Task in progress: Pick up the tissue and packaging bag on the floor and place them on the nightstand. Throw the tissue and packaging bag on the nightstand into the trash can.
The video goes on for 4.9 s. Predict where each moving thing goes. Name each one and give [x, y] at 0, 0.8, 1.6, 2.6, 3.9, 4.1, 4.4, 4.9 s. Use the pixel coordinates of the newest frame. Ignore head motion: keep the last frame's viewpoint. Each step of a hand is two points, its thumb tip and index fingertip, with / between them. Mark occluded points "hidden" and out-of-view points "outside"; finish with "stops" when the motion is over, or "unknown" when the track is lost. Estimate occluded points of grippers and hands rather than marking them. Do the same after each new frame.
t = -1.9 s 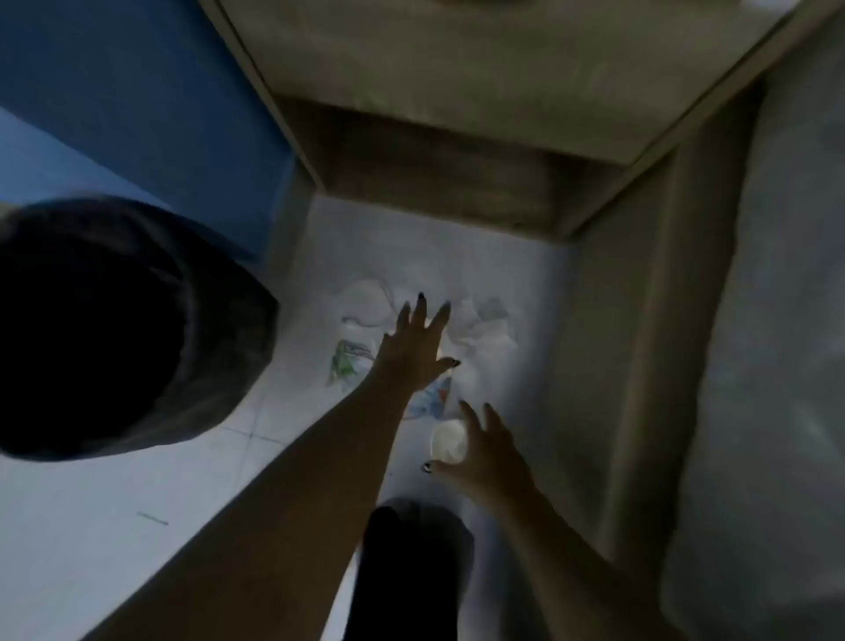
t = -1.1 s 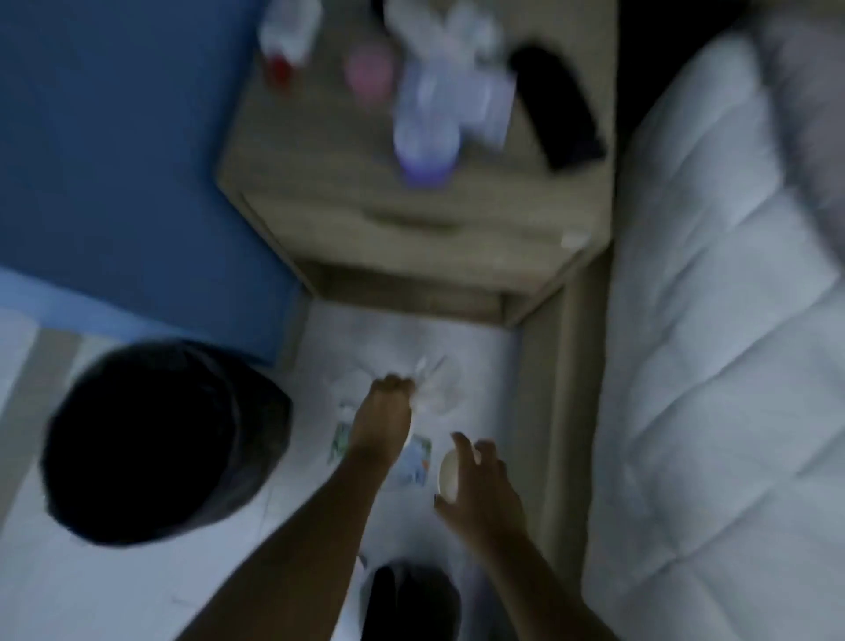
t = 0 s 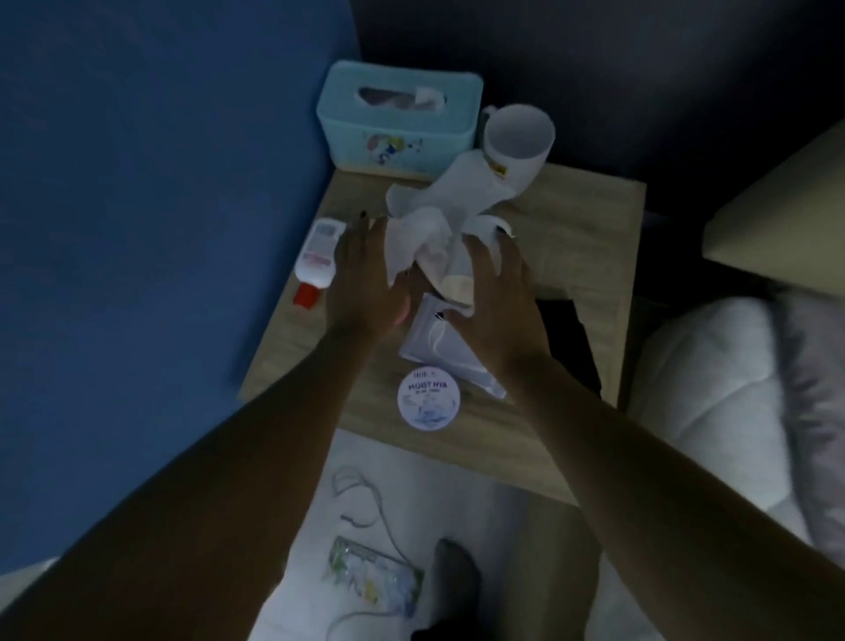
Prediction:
white paper cup: [486, 244] [495, 285] stops
colorful packaging bag: [375, 576] [375, 576] [379, 576] [327, 605] [393, 326] [395, 335] [372, 345] [372, 345]
white charging cable: [380, 515] [380, 515] [391, 552] outside [524, 226] [519, 224] [487, 216] [436, 198]
left hand: [412, 270]/[383, 221] [267, 505]/[242, 440] [363, 625]/[371, 560] outside [401, 305]/[361, 291] [399, 312]/[350, 284] [329, 281]/[310, 273] [201, 254]/[234, 276]
right hand: [443, 308]/[469, 233] [392, 523]/[428, 439] [395, 569]/[411, 541] outside [522, 251]/[518, 209] [528, 275]/[513, 219] [481, 260]/[473, 214] [420, 232]/[429, 231]

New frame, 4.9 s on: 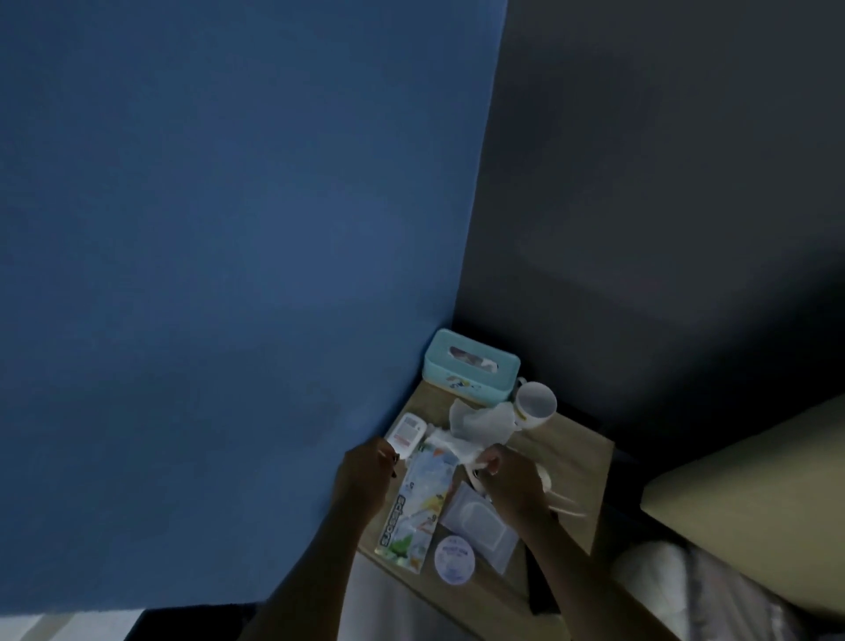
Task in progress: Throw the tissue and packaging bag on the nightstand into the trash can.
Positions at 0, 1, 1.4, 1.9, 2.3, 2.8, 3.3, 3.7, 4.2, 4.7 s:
white tissue: [478, 424] [478, 424] [456, 409] [447, 410] [437, 414] [351, 546] outside [211, 626] [233, 612] [233, 612]
colorful packaging bag: [417, 506] [417, 506] [417, 506] [426, 490] [409, 506] outside outside outside outside outside
white charging cable: [495, 469] [544, 538] [527, 537] stops
left hand: [384, 452]/[393, 464] [462, 543]/[433, 523] [438, 498]/[394, 458] [439, 503]/[399, 464] [414, 494]/[384, 472] outside outside outside outside outside
right hand: [480, 464]/[483, 462] [511, 515]/[513, 503] [459, 449]/[469, 416] [458, 441]/[461, 423] [467, 428]/[458, 415] [362, 587]/[361, 577] outside [211, 629]/[210, 632] outside/[221, 634] outside

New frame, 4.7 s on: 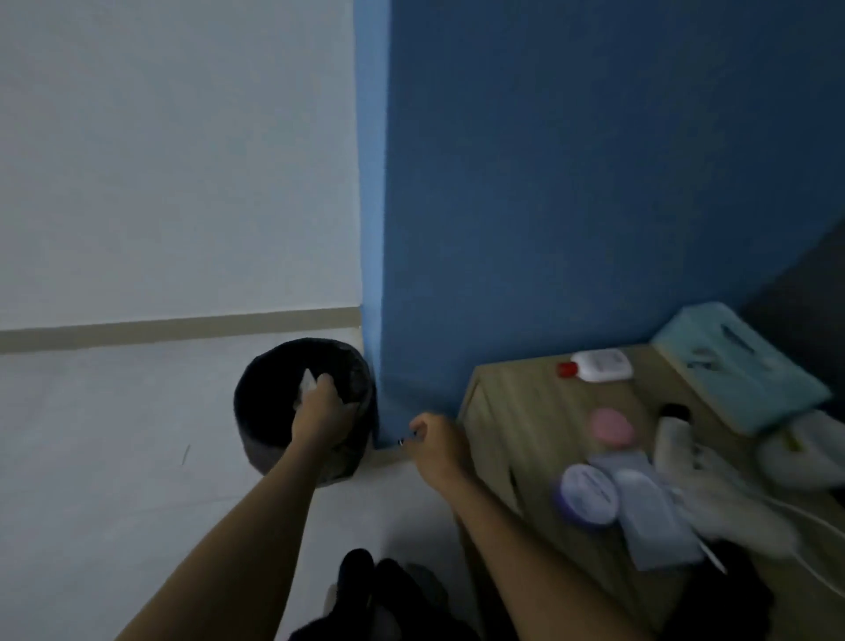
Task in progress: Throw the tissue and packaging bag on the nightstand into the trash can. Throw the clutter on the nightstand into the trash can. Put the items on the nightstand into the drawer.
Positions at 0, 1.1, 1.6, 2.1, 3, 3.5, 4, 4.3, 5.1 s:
white paper cup: [742, 518] [761, 528] [753, 518] [772, 503] [355, 439] [320, 390] hidden hidden hidden
left hand: [353, 402]/[330, 389] [572, 429]/[558, 393] [573, 434]/[558, 396] [566, 436]/[552, 394] [248, 407]/[240, 398] [255, 406]/[250, 402] [255, 417]/[252, 414] [263, 411]/[254, 397] [523, 491]/[498, 452]
right hand: [408, 439]/[411, 436] [785, 565]/[779, 520] [759, 555]/[763, 482] [768, 514]/[810, 445] [346, 449]/[361, 398] [311, 389]/[328, 360] [323, 398]/[339, 373] [374, 407]/[392, 379] [599, 563]/[615, 542]

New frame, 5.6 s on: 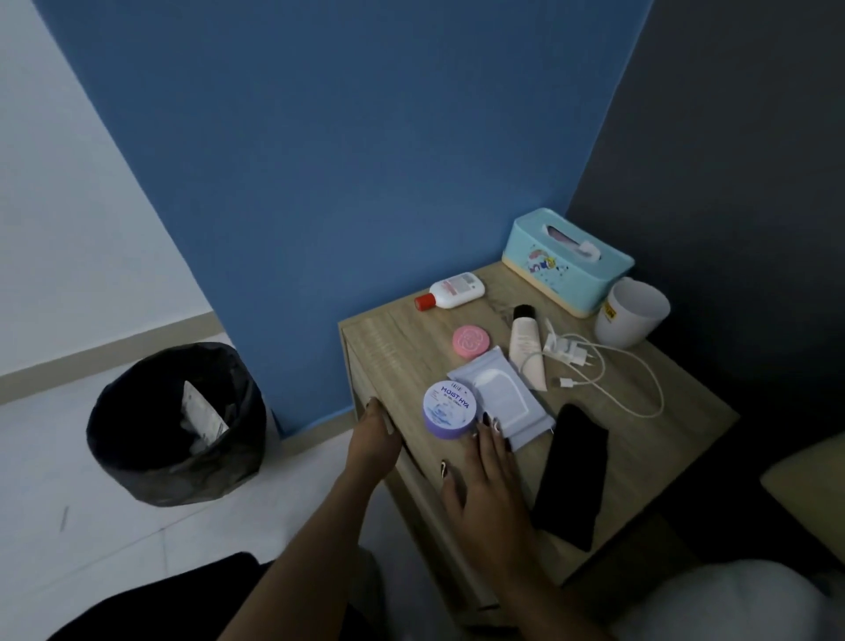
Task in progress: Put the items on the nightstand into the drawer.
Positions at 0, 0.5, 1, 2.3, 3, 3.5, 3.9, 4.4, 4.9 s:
round purple jar: [449, 408] [449, 408] [449, 408] [449, 408] [445, 407] [304, 409] [307, 418] stops
wooden nightstand drawer: [412, 476] [404, 466] [383, 491] [366, 514] [364, 506] [354, 509] [345, 498] [344, 501] [362, 513]
left hand: [408, 425]/[383, 402] [403, 422]/[371, 392] [381, 431]/[328, 380] [317, 459]/[259, 409] [277, 405]/[251, 389] [273, 410]/[253, 389] [271, 407]/[252, 384] [271, 409]/[252, 387] [273, 407]/[252, 391]
right hand: [451, 472]/[471, 431] [452, 472]/[471, 430] [453, 471]/[469, 432] [451, 469]/[472, 432] [423, 421]/[455, 373] [295, 427]/[312, 372] [307, 400]/[317, 390] [292, 413]/[303, 391] [446, 387]/[466, 359]

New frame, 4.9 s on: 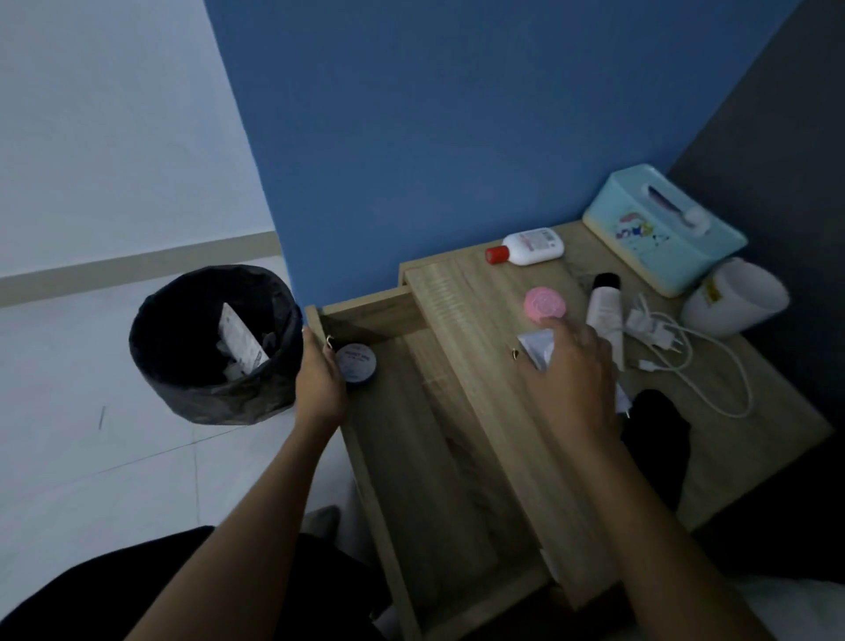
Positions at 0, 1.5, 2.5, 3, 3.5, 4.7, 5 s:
lavender wet wipes pack: [561, 363] [386, 414] [381, 430] stops
small round pink container: [544, 305] [544, 305] [544, 305] [540, 301] [468, 283] [395, 361] [392, 359]
right hand: [525, 351]/[550, 323] [373, 434]/[389, 398] [394, 382]/[403, 357] [516, 308]/[533, 283] [455, 292]/[479, 253] [392, 366]/[405, 334] [381, 362]/[409, 314]

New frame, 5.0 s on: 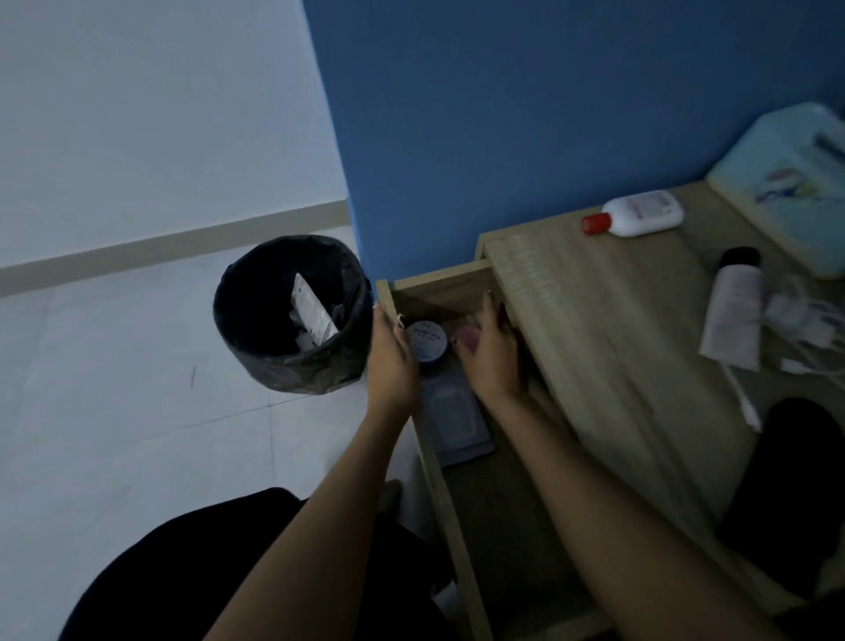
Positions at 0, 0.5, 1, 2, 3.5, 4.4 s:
folded black cloth: [787, 492] [787, 492] [842, 469] [510, 403] [480, 401] [549, 450]
wooden nightstand drawer: [502, 469] [498, 453] [498, 449] [500, 458] [493, 462] [501, 458]
left hand: [399, 323]/[380, 296] [412, 363]/[388, 334] [417, 378]/[405, 349] [418, 365]/[392, 330] [394, 373]/[373, 337] [398, 370]/[374, 337]
right hand: [458, 341]/[492, 290] [603, 345]/[631, 307] [769, 463]/outside [507, 429]/[532, 373] [484, 416]/[501, 373] [575, 360]/[582, 330]

